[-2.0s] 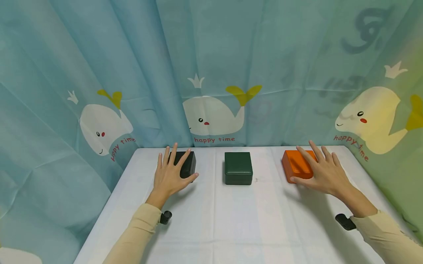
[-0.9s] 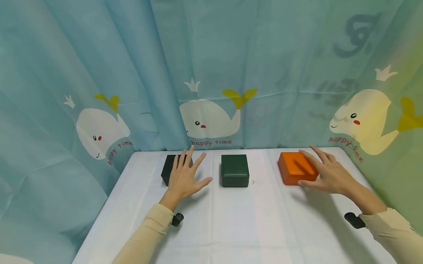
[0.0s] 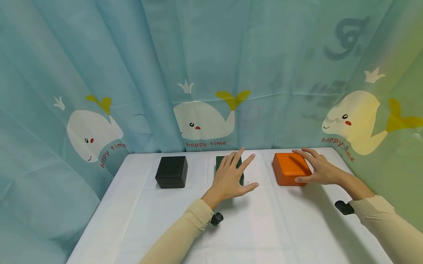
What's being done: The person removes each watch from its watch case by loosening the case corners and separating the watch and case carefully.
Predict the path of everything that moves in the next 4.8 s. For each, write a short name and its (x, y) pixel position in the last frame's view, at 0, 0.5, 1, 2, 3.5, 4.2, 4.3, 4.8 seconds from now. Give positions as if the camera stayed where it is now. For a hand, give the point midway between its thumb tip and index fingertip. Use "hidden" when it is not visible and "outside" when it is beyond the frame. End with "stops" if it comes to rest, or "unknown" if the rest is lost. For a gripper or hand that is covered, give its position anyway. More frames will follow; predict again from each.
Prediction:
left hand: (256, 170) (279, 173) stops
right hand: (295, 166) (296, 166) (295, 167) (297, 167) (298, 166) (299, 162) (298, 160) (298, 157)

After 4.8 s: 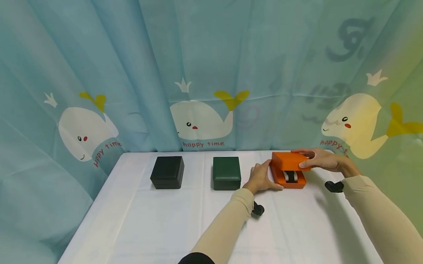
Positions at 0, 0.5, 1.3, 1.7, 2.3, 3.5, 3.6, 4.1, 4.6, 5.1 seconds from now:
right hand: (297, 159) (296, 154) (296, 146) (296, 146) (296, 146) (307, 151) (307, 153) (303, 163) (297, 169) (297, 171)

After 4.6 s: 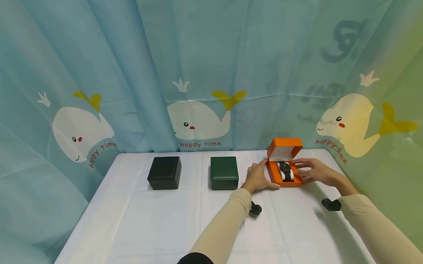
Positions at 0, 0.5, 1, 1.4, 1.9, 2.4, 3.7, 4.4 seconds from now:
left hand: (275, 173) (275, 173) (275, 173) (274, 173) (277, 171) (278, 170) (282, 172) (283, 171)

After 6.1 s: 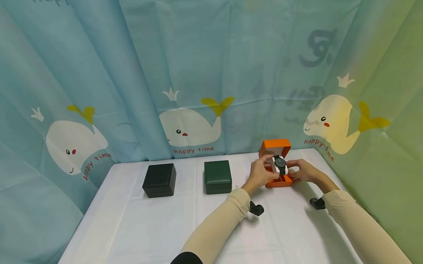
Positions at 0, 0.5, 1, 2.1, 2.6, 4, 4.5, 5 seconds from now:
black wristwatch: (280, 164) (278, 164) (277, 165) (272, 165) (272, 166) (276, 170) stops
left hand: (278, 165) (275, 166) (273, 166) (269, 168) (269, 168) (273, 172) stops
right hand: (285, 172) (285, 171) (285, 171) (286, 168) (284, 164) (273, 169) (274, 169) (277, 166)

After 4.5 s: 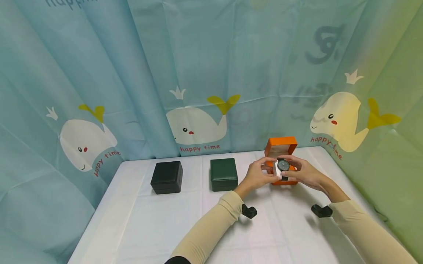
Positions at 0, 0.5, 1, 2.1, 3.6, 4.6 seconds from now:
black wristwatch: (284, 168) (285, 167) (289, 165) (289, 170) (294, 167) (298, 170)
left hand: (280, 171) (279, 170) (275, 169) (270, 168) stops
right hand: (280, 167) (283, 164) (286, 163) (287, 167) (292, 165) (297, 167)

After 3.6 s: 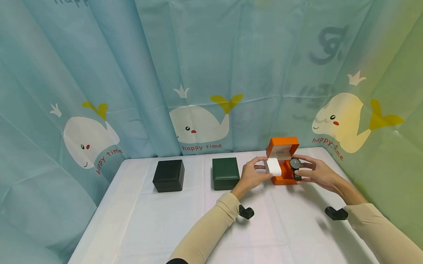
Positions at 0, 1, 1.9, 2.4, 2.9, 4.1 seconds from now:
black wristwatch: (296, 167) (300, 170) (304, 182) (300, 194) (298, 197) (296, 200)
right hand: (294, 165) (299, 167) (303, 180) (299, 191) (295, 194) (294, 198)

